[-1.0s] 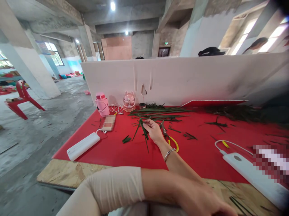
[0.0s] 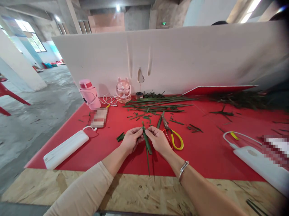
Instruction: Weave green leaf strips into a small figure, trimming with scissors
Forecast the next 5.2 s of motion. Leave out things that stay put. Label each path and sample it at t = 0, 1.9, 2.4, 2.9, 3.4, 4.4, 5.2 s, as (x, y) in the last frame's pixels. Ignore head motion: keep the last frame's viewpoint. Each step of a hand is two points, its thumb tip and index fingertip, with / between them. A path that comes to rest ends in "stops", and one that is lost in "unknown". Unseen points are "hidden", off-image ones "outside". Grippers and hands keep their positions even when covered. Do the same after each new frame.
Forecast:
woven green leaf figure: (146, 138) hidden (147, 136) (143, 135) (142, 132) (138, 134) (142, 135)
short folded green leaf piece: (121, 137) (124, 123) (155, 121) (150, 119) (155, 126) (155, 124) (141, 123)
right hand: (144, 130)/(146, 134) (124, 123)/(119, 119) (156, 122)/(156, 119) (153, 121)/(152, 125) (154, 125)/(153, 129) (156, 119)/(160, 121) (147, 125)/(145, 126)

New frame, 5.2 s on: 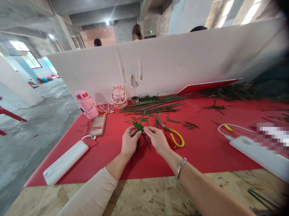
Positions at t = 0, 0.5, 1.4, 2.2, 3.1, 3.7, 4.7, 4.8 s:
woven green leaf figure: (140, 138) (142, 135) (139, 139) (144, 140) (145, 139) (143, 139) (143, 140) (147, 140)
short folded green leaf piece: (139, 127) (139, 130) (133, 130) (137, 132) (139, 128) (138, 129) (138, 131) (140, 131)
left hand: (141, 131)/(139, 128) (144, 134)/(144, 132) (138, 129)/(139, 130) (142, 132)/(143, 132) (144, 128)/(143, 133) (142, 128)/(144, 130) stops
right hand: (144, 128)/(142, 129) (143, 131)/(142, 132) (141, 131)/(142, 132) (144, 131)/(146, 137) (143, 131)/(143, 132) (143, 129)/(144, 130) (143, 128)/(142, 127) (144, 127)/(144, 128)

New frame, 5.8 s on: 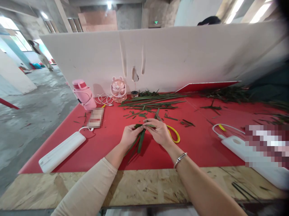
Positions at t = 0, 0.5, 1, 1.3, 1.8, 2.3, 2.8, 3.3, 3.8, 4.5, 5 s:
woven green leaf figure: (141, 136) (143, 134) (141, 139) (140, 135) (140, 134) (140, 133) (139, 131) (140, 133) (140, 132) (140, 130) (140, 129)
left hand: (145, 127)/(146, 127) (148, 129)/(148, 130) (148, 134)/(147, 136) (145, 128)/(145, 128) (145, 126)/(144, 127) (143, 126)/(144, 124) (142, 124)/(142, 124) (145, 126)/(145, 127) (144, 127)/(145, 126) (143, 126)/(143, 122) (143, 127)/(143, 124)
right hand: (145, 126)/(142, 126) (146, 124)/(151, 116) (154, 123)/(147, 123) (148, 123)/(147, 124) (148, 122)/(146, 123) (144, 125)/(141, 124) (145, 123)/(145, 123) (145, 123)/(145, 123) (145, 122)/(145, 123) (145, 122)/(146, 124) (146, 121)/(147, 125)

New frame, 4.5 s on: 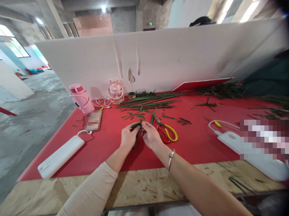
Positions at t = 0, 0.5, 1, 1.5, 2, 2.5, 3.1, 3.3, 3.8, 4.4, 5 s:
left hand: (140, 126)/(141, 123) (140, 127)/(141, 124) (139, 125)/(137, 123) (137, 124)/(136, 123) (135, 122)/(134, 123) (136, 122)/(137, 124) (138, 125)/(138, 123) (139, 125)/(140, 125) (139, 127)/(139, 124) (139, 125)/(139, 126) (139, 124)/(139, 124)
right hand: (142, 122)/(143, 124) (143, 122)/(144, 125) (142, 122)/(143, 125) (140, 125)/(141, 124) (138, 127)/(139, 125) (138, 127)/(139, 129) (141, 126)/(140, 127) (140, 126)/(140, 127) (140, 127)/(140, 128) (141, 125)/(140, 125) (140, 125)/(140, 126)

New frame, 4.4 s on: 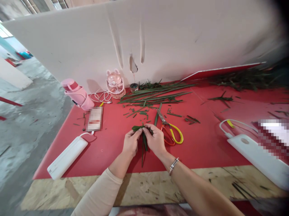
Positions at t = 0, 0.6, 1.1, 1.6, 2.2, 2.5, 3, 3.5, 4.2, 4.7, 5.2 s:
woven green leaf figure: (144, 136) (144, 137) (137, 133) (139, 135) (139, 136) (137, 135) (139, 136) (138, 135) (136, 136) stops
left hand: (142, 129)/(143, 128) (143, 129)/(143, 127) (136, 126)/(136, 128) (141, 128)/(142, 132) (143, 129)/(143, 132) (140, 128)/(140, 131) (141, 129)/(142, 130) (139, 128)/(139, 128) (139, 127)/(139, 131) (137, 127)/(137, 130) (138, 127)/(138, 129)
right hand: (144, 128)/(143, 127) (143, 128)/(143, 128) (151, 136)/(149, 128) (145, 123)/(143, 124) (145, 126)/(144, 124) (150, 124)/(148, 123) (145, 127)/(142, 127) (144, 127)/(142, 127) (155, 132)/(148, 120) (153, 129)/(148, 126) (140, 127)/(139, 128)

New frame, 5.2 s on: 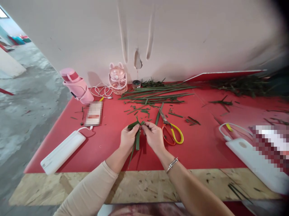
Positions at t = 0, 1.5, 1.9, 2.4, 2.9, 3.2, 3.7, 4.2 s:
woven green leaf figure: (137, 132) (140, 134) (139, 133) (140, 134) (141, 134) (141, 135) (140, 135) (145, 137)
left hand: (140, 125)/(140, 126) (143, 127)/(142, 125) (140, 125)/(141, 123) (141, 126)/(141, 125) (141, 127)/(142, 123) (140, 128)/(143, 123) (139, 127)/(140, 123) (145, 129)/(144, 129)
right hand: (143, 125)/(141, 126) (144, 127)/(142, 126) (144, 125)/(143, 126) (144, 126)/(142, 128) (144, 125)/(143, 126) (144, 126)/(142, 126) (145, 125)/(144, 127) (154, 121)/(153, 121)

